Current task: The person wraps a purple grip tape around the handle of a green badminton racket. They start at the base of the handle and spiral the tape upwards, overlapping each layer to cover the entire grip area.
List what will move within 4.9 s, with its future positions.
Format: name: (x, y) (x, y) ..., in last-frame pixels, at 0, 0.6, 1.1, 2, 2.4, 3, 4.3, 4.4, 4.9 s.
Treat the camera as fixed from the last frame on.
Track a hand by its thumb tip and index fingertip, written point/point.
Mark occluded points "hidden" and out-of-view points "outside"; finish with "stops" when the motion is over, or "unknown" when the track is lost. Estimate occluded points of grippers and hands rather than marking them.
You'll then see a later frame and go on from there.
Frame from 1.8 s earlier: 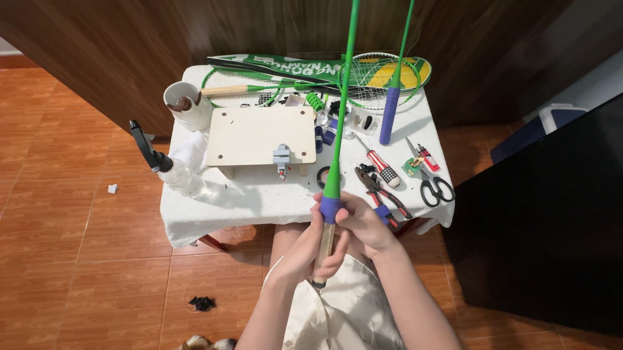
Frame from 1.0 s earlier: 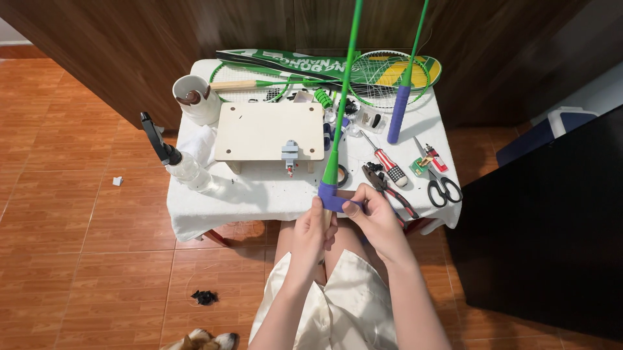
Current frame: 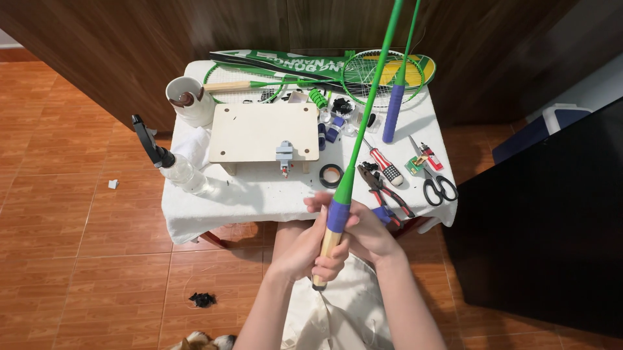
green badminton racket: (349, 175) (334, 158) (328, 159) (356, 155) (333, 153) (326, 152) stops
purple grip tape: (339, 216) (333, 199) (331, 199) (341, 194) (328, 193) stops
left hand: (322, 208)/(333, 253) (314, 201)/(329, 225) (308, 198)/(330, 229) (335, 211)/(340, 214) (321, 205)/(328, 228) (307, 202)/(330, 224) (310, 203)/(327, 228) (310, 202)/(328, 227) (306, 198)/(326, 230)
right hand: (342, 216)/(318, 197) (331, 207)/(335, 180) (344, 203)/(348, 212) (340, 204)/(340, 184) (334, 207)/(334, 187) (347, 201)/(344, 208) (322, 206)/(328, 184) (331, 201)/(332, 178) (343, 201)/(350, 211)

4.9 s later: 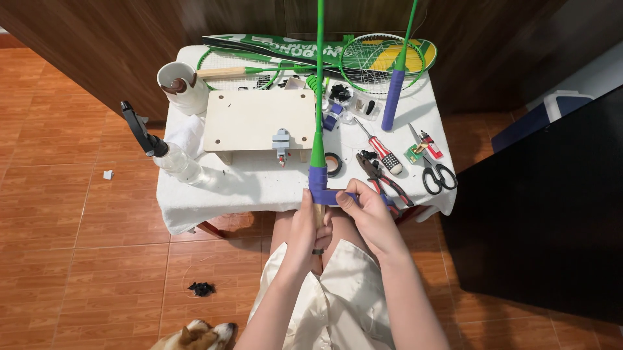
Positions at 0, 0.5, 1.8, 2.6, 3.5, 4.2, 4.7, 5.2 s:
green badminton racket: (318, 143) (327, 145) (323, 134) (346, 151) (323, 130) (323, 134) (355, 148) (350, 138)
purple grip tape: (322, 190) (326, 190) (321, 187) (333, 203) (322, 185) (322, 188) (340, 203) (339, 188)
left hand: (302, 190)/(323, 222) (306, 192)/(325, 229) (300, 189)/(321, 215) (310, 199)/(334, 243) (306, 193)/(325, 219) (299, 193)/(325, 227) (315, 200)/(331, 251) (316, 198)/(341, 197)
right hand: (340, 192)/(347, 203) (339, 192)/(341, 194) (337, 197)/(344, 203) (341, 213)/(316, 202) (337, 203)/(332, 196) (340, 196)/(340, 197) (339, 213)/(317, 196) (336, 204)/(336, 186)

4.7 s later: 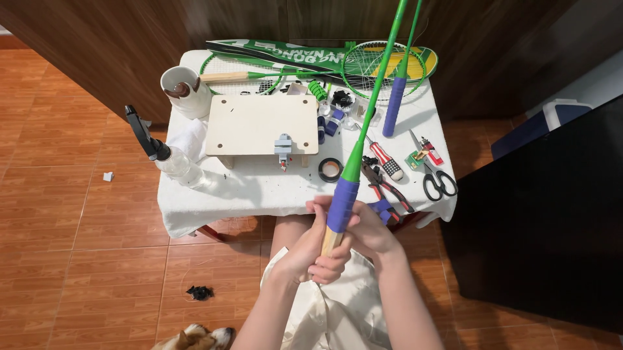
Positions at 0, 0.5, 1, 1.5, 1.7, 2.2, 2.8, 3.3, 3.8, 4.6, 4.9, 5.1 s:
green badminton racket: (356, 151) (352, 141) (324, 135) (333, 142) (337, 145) (340, 148) (299, 137) (294, 140) (303, 139) (335, 146) (311, 146) (301, 143)
purple grip tape: (342, 205) (341, 191) (324, 190) (330, 195) (330, 197) (333, 196) (330, 195) (322, 198) (328, 197) (348, 192) (336, 192) (329, 191)
left hand: (317, 202)/(332, 253) (317, 200)/(342, 200) (310, 198)/(329, 221) (311, 196)/(333, 227) (315, 199)/(329, 236) (316, 198)/(337, 211) (280, 104)/(301, 130) (275, 107)/(293, 134) (278, 116)/(309, 133) (296, 157)/(339, 137) (313, 158)/(333, 157) (300, 154)/(320, 157)
right hand: (341, 215)/(318, 198) (337, 206)/(337, 188) (340, 202)/(344, 207) (343, 204)/(349, 209) (340, 208)/(342, 208) (336, 212)/(317, 197) (327, 217)/(350, 191) (338, 201)/(349, 205) (344, 198)/(344, 204) (366, 195)/(367, 200) (357, 193)/(362, 196) (354, 196)/(359, 202)

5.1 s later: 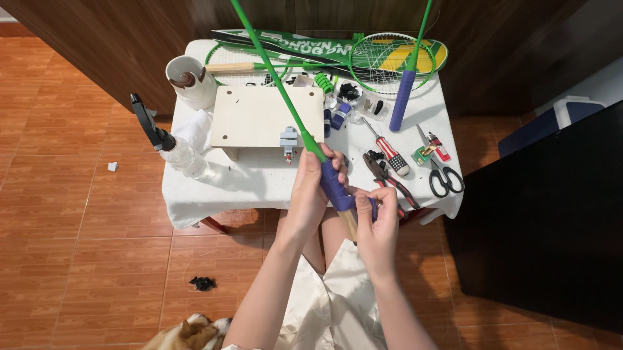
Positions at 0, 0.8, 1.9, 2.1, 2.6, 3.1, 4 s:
green badminton racket: (309, 140) (337, 118) (366, 121) (358, 123) (349, 119) (347, 132) (347, 124)
purple grip tape: (336, 190) (347, 170) (347, 174) (344, 176) (340, 174) (336, 188) (337, 187)
left hand: (308, 152)/(328, 155) (352, 202)/(344, 171) (335, 200)/(342, 193) (332, 203)/(346, 201) (332, 202)/(346, 206) (320, 204)/(340, 228) (324, 206)/(344, 217)
right hand: (361, 195)/(367, 202) (361, 179)/(371, 183) (358, 188)/(360, 194) (359, 188)/(359, 191) (353, 190)/(356, 190) (344, 199)/(340, 189) (342, 209)/(337, 196)

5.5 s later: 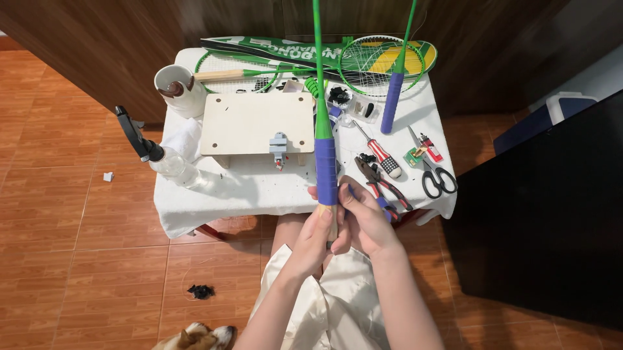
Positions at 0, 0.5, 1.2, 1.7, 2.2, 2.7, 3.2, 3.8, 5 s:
green badminton racket: (322, 112) (354, 114) (312, 124) (308, 125) (322, 134) (300, 140) (310, 144) (307, 151) (285, 149)
purple grip tape: (327, 175) (344, 174) (331, 183) (329, 183) (334, 186) (329, 192) (327, 203) (321, 208) (314, 202)
left hand: (326, 208)/(342, 219) (333, 204)/(344, 214) (331, 168)/(325, 147) (324, 169)/(326, 152) (329, 178)/(337, 158) (327, 163)/(329, 157) (333, 170)/(333, 172) (327, 172)/(332, 176) (316, 170)/(309, 172)
right hand: (349, 185)/(338, 194) (354, 192)/(347, 186) (335, 195)/(350, 193) (356, 189)/(356, 197) (349, 194)/(344, 189) (340, 203)/(342, 200) (347, 210)/(350, 208) (335, 215)/(331, 210) (328, 204)/(332, 209)

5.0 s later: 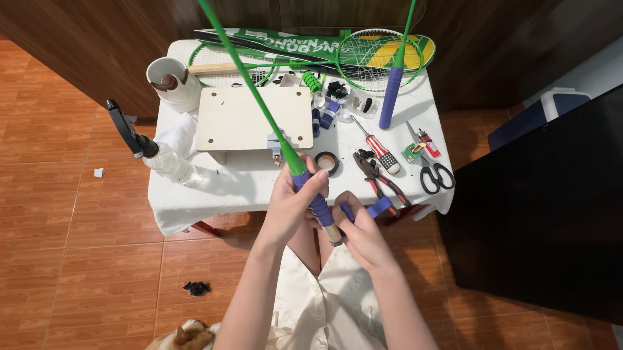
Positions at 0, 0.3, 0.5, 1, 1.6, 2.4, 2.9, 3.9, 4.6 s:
green badminton racket: (288, 152) (290, 142) (276, 149) (278, 147) (269, 150) (300, 114) (293, 118) (315, 111) (295, 125)
purple grip tape: (317, 204) (319, 195) (312, 204) (313, 210) (310, 215) (321, 190) (327, 191) (342, 193) (332, 207)
left hand: (321, 173)/(313, 175) (301, 165)/(304, 148) (303, 154)/(302, 165) (304, 152)/(300, 170) (294, 159)/(291, 176) (324, 124)/(318, 143) (319, 129)/(313, 152) (347, 119)/(334, 145) (329, 142)/(318, 163)
right hand: (331, 207)/(335, 211) (325, 210)/(331, 201) (322, 215)/(331, 216) (334, 210)/(342, 219) (328, 209)/(329, 211) (338, 194)/(343, 202) (347, 189)/(346, 193) (362, 196)/(364, 201) (347, 199)/(353, 200)

